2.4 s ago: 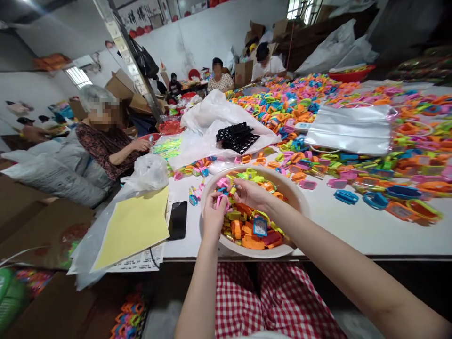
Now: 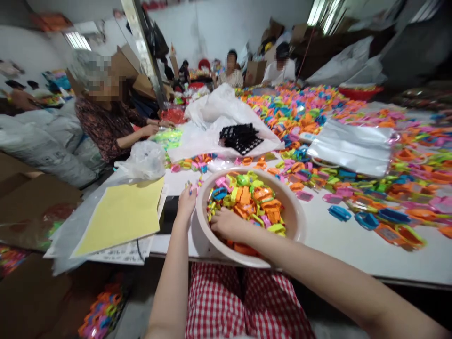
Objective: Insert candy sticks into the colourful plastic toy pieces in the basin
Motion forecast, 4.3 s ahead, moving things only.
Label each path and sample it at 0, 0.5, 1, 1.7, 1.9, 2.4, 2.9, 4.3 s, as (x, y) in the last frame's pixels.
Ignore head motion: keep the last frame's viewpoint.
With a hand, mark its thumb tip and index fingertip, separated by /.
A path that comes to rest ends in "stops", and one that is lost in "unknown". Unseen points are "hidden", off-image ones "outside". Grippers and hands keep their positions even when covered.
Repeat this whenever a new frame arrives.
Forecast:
blue plastic toy piece: (220, 194) (222, 195) (218, 197) (211, 200) (215, 200) (209, 200) (215, 203) (216, 207)

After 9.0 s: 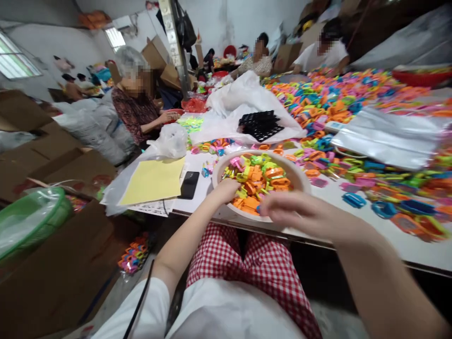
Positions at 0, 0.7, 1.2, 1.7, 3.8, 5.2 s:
lime green plastic toy piece: hidden hidden hidden (286, 132) (240, 178) (241, 181)
left hand: (238, 193)/(239, 193) (243, 202)/(245, 198) (239, 186)/(248, 188) (229, 171)/(236, 172) (244, 179)/(240, 177) (246, 180)/(243, 186)
right hand: (256, 191)/(251, 190) (277, 145)/(282, 144) unknown

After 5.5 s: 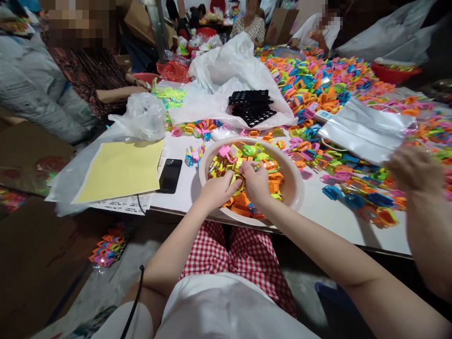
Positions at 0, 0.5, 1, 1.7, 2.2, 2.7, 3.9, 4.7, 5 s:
lime green plastic toy piece: (234, 179) (207, 156) hidden hidden hidden hidden hidden hidden hidden
orange plastic toy piece: hidden hidden hidden (229, 165) (225, 163) (230, 166) (235, 170) (237, 171) (240, 172)
left hand: (239, 180)/(234, 181) (203, 149)/(209, 157) (202, 147)/(197, 149) (241, 167)/(235, 159) (230, 160)/(222, 153) (232, 165)/(233, 162) (242, 171)/(239, 164) (240, 173)/(239, 163) (240, 177)/(243, 166)
right hand: (242, 160)/(244, 172) (234, 165)/(227, 175) (223, 199)/(220, 195) (245, 158)/(239, 160) (242, 159)/(240, 152) (247, 159)/(248, 158) (246, 154)/(253, 166) (247, 153)/(255, 165) (250, 154)/(257, 167)

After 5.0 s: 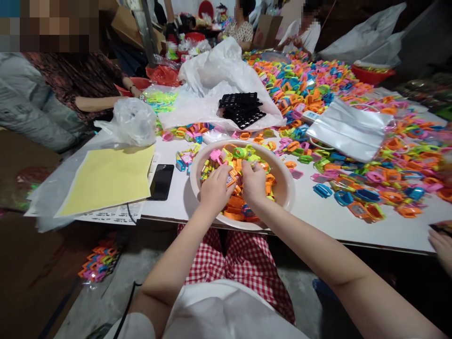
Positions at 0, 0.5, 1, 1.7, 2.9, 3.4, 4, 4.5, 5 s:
lime green plastic toy piece: hidden hidden hidden hidden hidden hidden hidden (230, 166) (237, 193)
left hand: (232, 181)/(234, 170) (235, 180)/(234, 174) (234, 180)/(231, 176) (238, 180)/(230, 158) (183, 151)/(179, 149) (190, 158)/(194, 155) (228, 191)/(225, 189) (233, 169)/(233, 159) (243, 191)/(239, 178)
right hand: (240, 158)/(248, 171) (242, 164)/(247, 172) (238, 166)/(237, 178) (242, 162)/(240, 174) (219, 189)/(218, 187) (217, 189)/(215, 190) (250, 169)/(250, 175) (273, 159)/(270, 164) (257, 182)/(256, 174)

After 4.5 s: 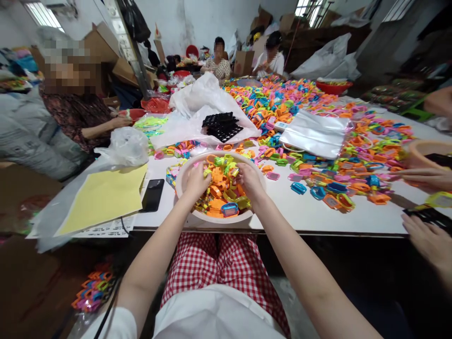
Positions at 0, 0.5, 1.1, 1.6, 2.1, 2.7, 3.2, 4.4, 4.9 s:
lime green plastic toy piece: (207, 173) (210, 194) (214, 190) (218, 195) (220, 198) (220, 201) (169, 165) hidden hidden
yellow wrapped candy stick: hidden (229, 180) (226, 185) (225, 188) (224, 189) hidden hidden hidden hidden
left hand: (210, 175)/(209, 167) (215, 192)/(211, 181) (215, 191)/(217, 187) (220, 196)/(220, 190) (221, 199)/(222, 196) (221, 202)/(224, 199) (179, 164)/(173, 163) (211, 210)/(213, 208) (216, 195)/(219, 186)
right hand: (237, 163)/(238, 168) (220, 181)/(224, 176) (226, 179)/(231, 185) (222, 181)/(232, 191) (221, 180)/(232, 193) (222, 183)/(229, 197) (206, 203)/(206, 204) (217, 188)/(217, 198) (217, 183)/(216, 190)

